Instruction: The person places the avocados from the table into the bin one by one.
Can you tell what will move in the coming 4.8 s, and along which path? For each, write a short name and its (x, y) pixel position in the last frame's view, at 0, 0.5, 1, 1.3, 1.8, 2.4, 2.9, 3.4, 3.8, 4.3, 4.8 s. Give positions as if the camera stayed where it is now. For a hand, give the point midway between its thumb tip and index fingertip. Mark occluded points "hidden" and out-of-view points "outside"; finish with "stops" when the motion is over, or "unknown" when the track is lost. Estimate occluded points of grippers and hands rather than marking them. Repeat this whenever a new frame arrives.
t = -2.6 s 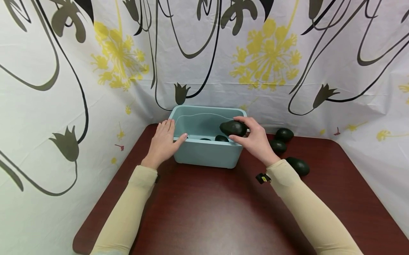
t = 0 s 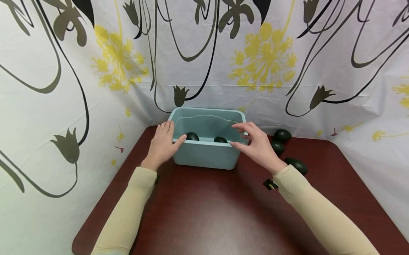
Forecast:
right hand: (235, 136) (245, 141) (255, 145) (261, 146) (271, 149) (282, 153) (289, 157) (295, 161) (299, 163) stops

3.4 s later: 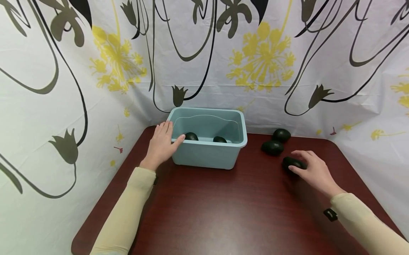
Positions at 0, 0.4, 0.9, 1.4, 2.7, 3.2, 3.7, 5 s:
dark green avocado: (294, 166) (295, 167) (294, 166) (294, 166) (293, 164) (292, 162) (291, 159) (284, 147)
right hand: (294, 160) (297, 163) (299, 165) (297, 165) (296, 163) (294, 160) (292, 158) (288, 146)

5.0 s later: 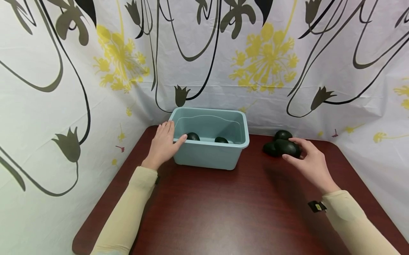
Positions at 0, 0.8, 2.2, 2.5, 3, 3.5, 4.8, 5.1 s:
dark green avocado: (287, 148) (280, 138) (261, 123) (253, 122) (243, 120) (229, 122) (207, 123) hidden
right hand: (290, 147) (284, 138) (266, 122) (257, 121) (247, 119) (232, 120) (209, 121) (208, 120)

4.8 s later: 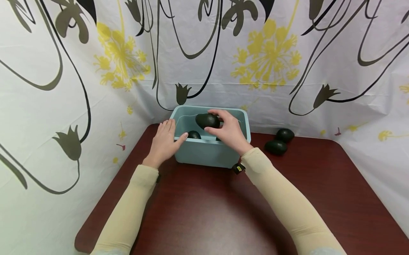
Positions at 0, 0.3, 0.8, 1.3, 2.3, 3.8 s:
right hand: (210, 119) (209, 119) (213, 119) (223, 118) (241, 118) (271, 128)

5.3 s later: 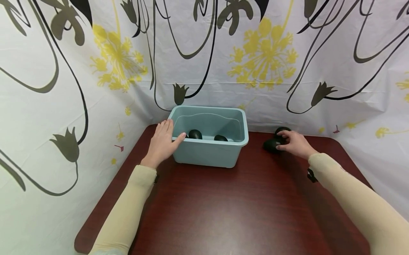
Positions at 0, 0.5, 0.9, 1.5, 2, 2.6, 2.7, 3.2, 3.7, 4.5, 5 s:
dark green avocado: (274, 145) (274, 145) (274, 145) (274, 145) (275, 144) (277, 139) (276, 139) (275, 133) (270, 129) (262, 122) (254, 119)
right hand: (280, 141) (279, 143) (277, 144) (277, 144) (278, 143) (279, 139) (279, 139) (277, 133) (274, 129) (268, 121) (259, 119)

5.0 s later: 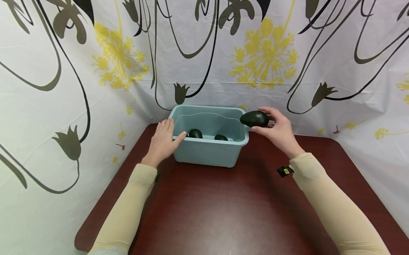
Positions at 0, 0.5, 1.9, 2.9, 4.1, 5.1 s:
dark green avocado: (254, 119) (242, 119) (223, 124) (216, 127) hidden hidden
right hand: (260, 118) (247, 119) (226, 123) (219, 125) (227, 122) (237, 119)

